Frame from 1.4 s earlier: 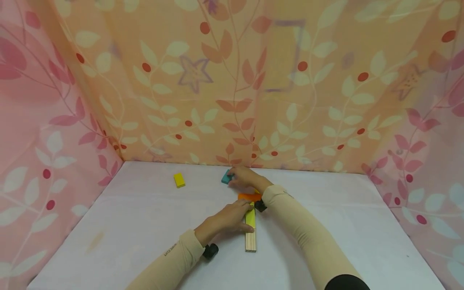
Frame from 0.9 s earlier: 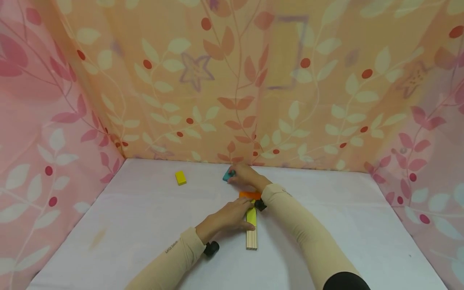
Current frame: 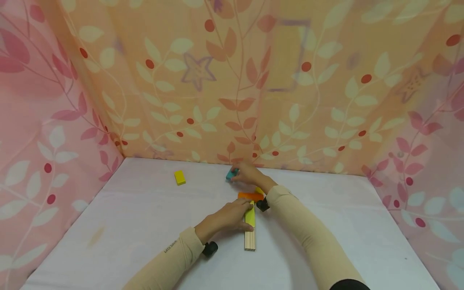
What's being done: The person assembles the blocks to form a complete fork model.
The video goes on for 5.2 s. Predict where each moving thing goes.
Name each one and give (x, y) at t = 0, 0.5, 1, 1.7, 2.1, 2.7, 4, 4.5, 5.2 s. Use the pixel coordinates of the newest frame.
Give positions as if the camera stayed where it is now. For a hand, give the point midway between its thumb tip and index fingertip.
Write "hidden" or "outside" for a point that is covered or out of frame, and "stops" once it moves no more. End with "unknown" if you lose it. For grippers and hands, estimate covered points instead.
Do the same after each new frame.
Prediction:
teal rectangular block: (232, 174) (236, 172) (239, 172) (244, 173) (246, 175) (248, 179) (250, 185) stops
right hand: (229, 178) (234, 175) (238, 174) (242, 175) (245, 178) (247, 182) (250, 189) stops

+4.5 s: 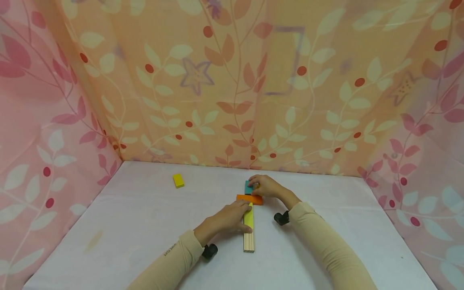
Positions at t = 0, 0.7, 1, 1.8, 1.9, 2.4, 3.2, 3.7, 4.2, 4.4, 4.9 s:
left hand: (251, 222) (252, 222) (251, 222) (251, 222) (251, 222) (252, 222) (252, 221) (246, 217) (221, 198) (212, 190) (191, 177)
right hand: (248, 191) (248, 191) (248, 191) (249, 192) (249, 192) (248, 193) (251, 199) (250, 207) (248, 215) (248, 218) unknown

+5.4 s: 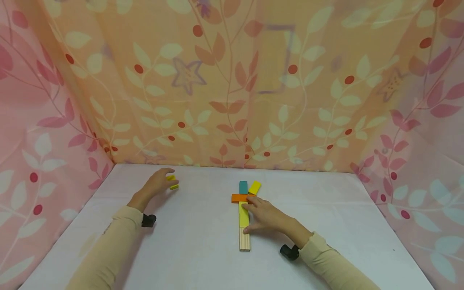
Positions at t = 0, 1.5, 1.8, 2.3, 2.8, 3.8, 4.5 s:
short yellow block: (173, 182) (173, 182) (174, 181) (186, 179) (202, 178) (226, 183) (232, 185)
left hand: (174, 177) (172, 182) (174, 182) (185, 179) (203, 179) (227, 184) (233, 187)

